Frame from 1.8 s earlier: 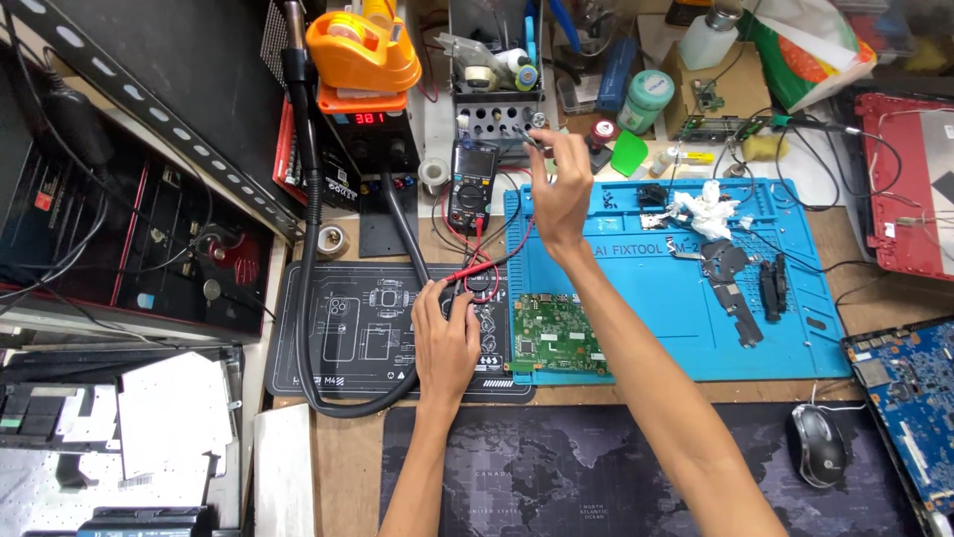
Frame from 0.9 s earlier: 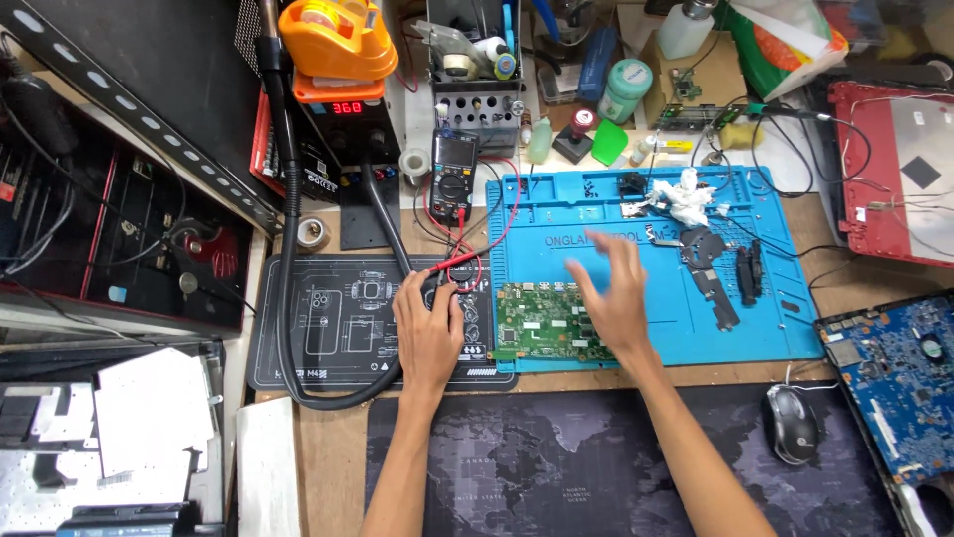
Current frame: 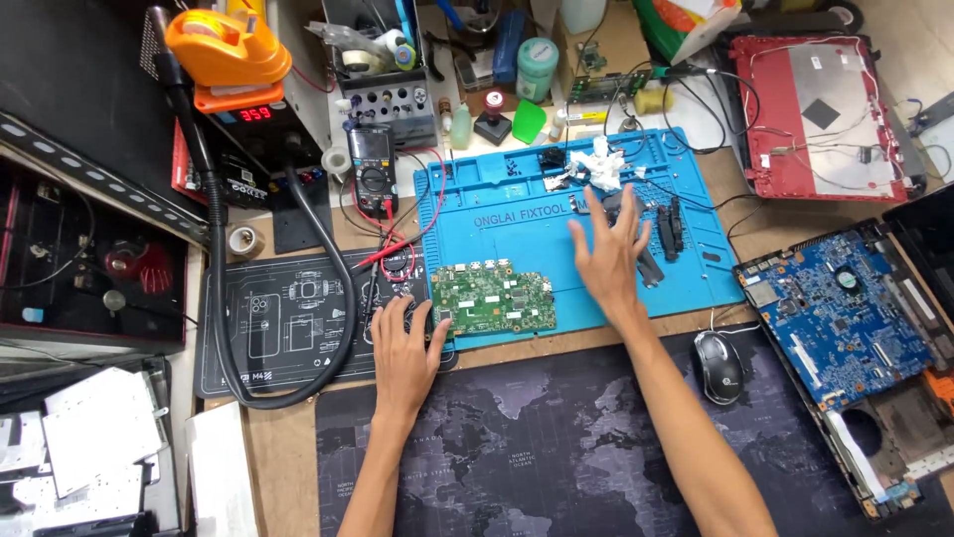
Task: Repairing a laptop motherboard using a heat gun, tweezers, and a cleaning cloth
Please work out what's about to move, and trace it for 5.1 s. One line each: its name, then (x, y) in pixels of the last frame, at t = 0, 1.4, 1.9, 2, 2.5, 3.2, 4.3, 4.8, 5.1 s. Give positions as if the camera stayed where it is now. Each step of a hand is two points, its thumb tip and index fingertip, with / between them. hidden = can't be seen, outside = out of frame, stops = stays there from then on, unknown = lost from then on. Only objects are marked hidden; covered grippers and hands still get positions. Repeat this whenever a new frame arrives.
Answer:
crumpled white cleaning tissue: (598, 164) (477, 338) (487, 355) (487, 357) (490, 354) (482, 342) (488, 359) (573, 273) (567, 271)
left hand: (449, 322)/(428, 306) (465, 322)/(471, 303) (476, 331)/(488, 340) (476, 328)/(487, 345) (477, 330)/(493, 309) (464, 315)/(483, 318) (465, 305)/(500, 300) (418, 282)/(418, 264) (396, 294)/(398, 266)
right hand: (573, 221)/(585, 190) (479, 370)/(471, 328) (485, 346)/(471, 326) (485, 347)/(472, 325) (486, 344)/(476, 322) (484, 349)/(476, 327) (492, 351)/(474, 339) (577, 283)/(569, 260) (565, 277)/(559, 252)

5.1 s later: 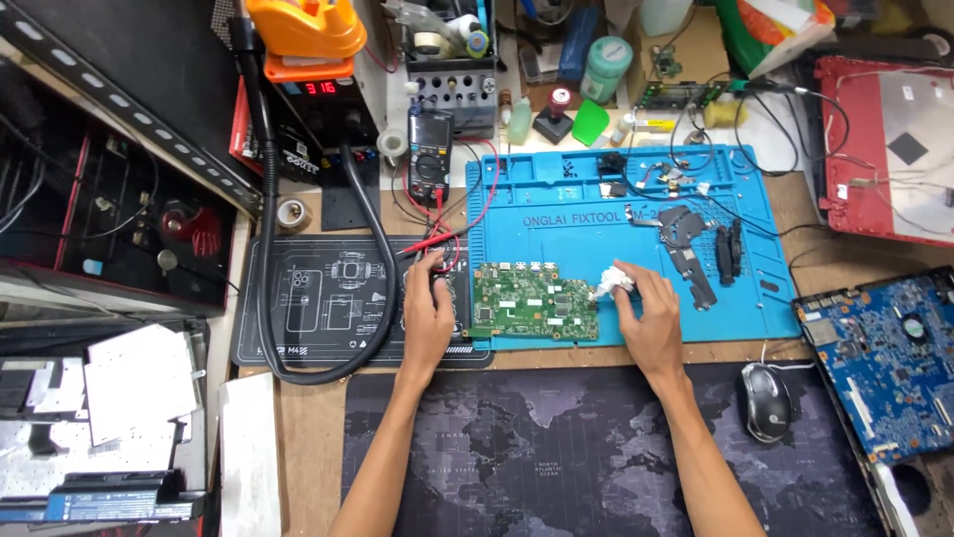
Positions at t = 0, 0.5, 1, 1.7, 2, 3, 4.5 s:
crumpled white cleaning tissue: (613, 280) (623, 279) (644, 279) (633, 274) (576, 292) (597, 295) (635, 279)
left hand: (441, 284)/(445, 257) (463, 284)/(459, 270) (472, 289)/(463, 262) (496, 305)/(472, 268) (497, 305)/(473, 267) (503, 315)/(474, 267) (506, 339)/(478, 307)
right hand: (615, 288)/(612, 261) (628, 287)/(622, 261) (647, 281)/(645, 262) (640, 283)/(634, 262) (582, 296)/(564, 274) (593, 305)/(574, 293) (643, 297)/(627, 272)

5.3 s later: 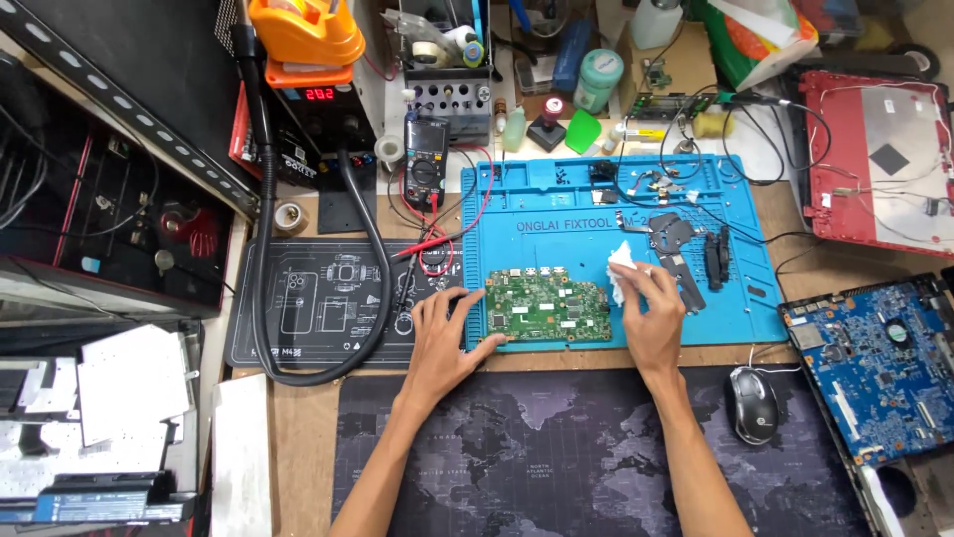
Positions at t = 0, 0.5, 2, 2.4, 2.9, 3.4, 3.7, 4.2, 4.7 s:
crumpled white cleaning tissue: (620, 267) (501, 268) (462, 296) (446, 296) stops
small cleaning brush: (410, 101) (410, 101) (410, 101) (410, 101) (409, 82) (607, 35) (557, 247) (522, 288) (522, 279)
left hand: (503, 338)/(484, 293) (504, 336)/(491, 296) (474, 315)/(460, 282) (442, 304)/(447, 275) (442, 309)/(450, 282) (440, 306)/(444, 285) (441, 302)/(441, 284) (440, 302)/(448, 285) (440, 304)/(436, 292)
right hand: (622, 280)/(611, 266) (505, 276)/(495, 269) (468, 305)/(460, 296) (418, 179)/(409, 144) (357, 107)/(392, 81) (546, 89)/(599, 35) (549, 266)/(539, 233) (544, 321)/(529, 289) (543, 302)/(520, 287)

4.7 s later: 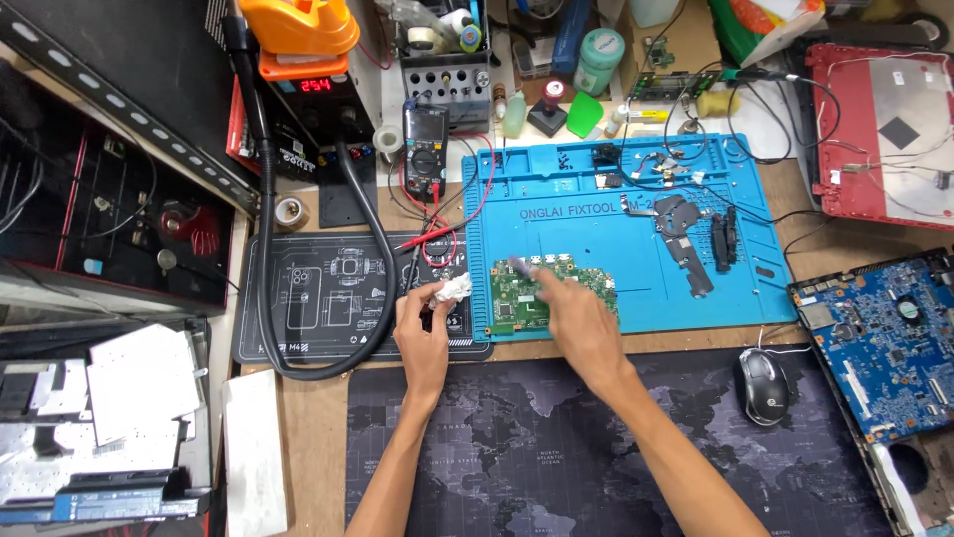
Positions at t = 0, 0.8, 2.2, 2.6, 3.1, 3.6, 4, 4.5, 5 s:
crumpled white cleaning tissue: (455, 288) (508, 270) (490, 262) (468, 262) (471, 262) (474, 260) (511, 257) stops
small cleaning brush: (528, 272) (550, 278) (548, 274) (519, 282) (499, 282) (538, 280) stops
left hand: (446, 299)/(441, 288) (500, 283)/(512, 273) (479, 274)/(490, 269) (461, 272)/(466, 262) (462, 274)/(467, 264) (466, 274)/(473, 266) (496, 269)/(512, 265) (498, 280)/(516, 273) (497, 280)/(515, 272)
right hand: (550, 294)/(526, 280) (565, 303)/(556, 284) (562, 302)/(555, 281) (542, 306)/(524, 292) (526, 309)/(503, 290) (563, 313)/(545, 294) stops

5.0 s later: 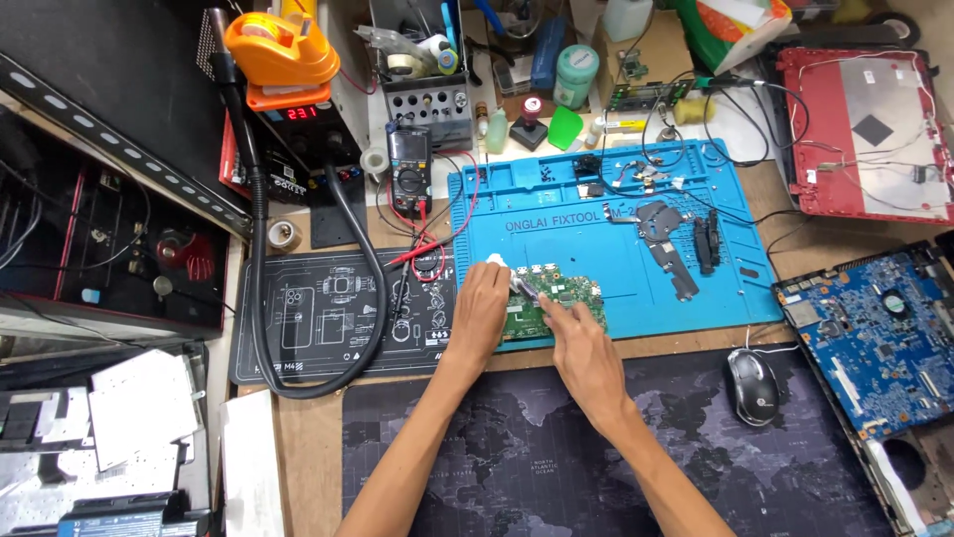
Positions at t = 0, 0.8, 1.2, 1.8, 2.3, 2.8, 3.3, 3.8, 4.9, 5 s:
crumpled white cleaning tissue: (501, 267) (465, 274) (463, 274) (473, 276) (498, 266) (500, 270) (493, 289) (497, 301) stops
small cleaning brush: (529, 292) (498, 289) (503, 289) (534, 291) (536, 290) (535, 288) (514, 305) stops
left hand: (488, 292)/(505, 283) (460, 288)/(465, 281) (458, 288)/(466, 281) (465, 292)/(477, 286) (488, 286)/(506, 281) (494, 290)/(508, 285) (490, 303)/(485, 281) (505, 305)/(501, 287) (506, 297)/(508, 286) (509, 299)/(510, 286)
right hand: (554, 320)/(540, 301) (525, 321)/(502, 302) (531, 314)/(509, 301) (562, 322)/(544, 305) (562, 315)/(549, 297) (560, 318)/(547, 299) (535, 338)/(519, 310) (531, 354)/(516, 321) (523, 347)/(519, 315) (522, 348)/(521, 316)

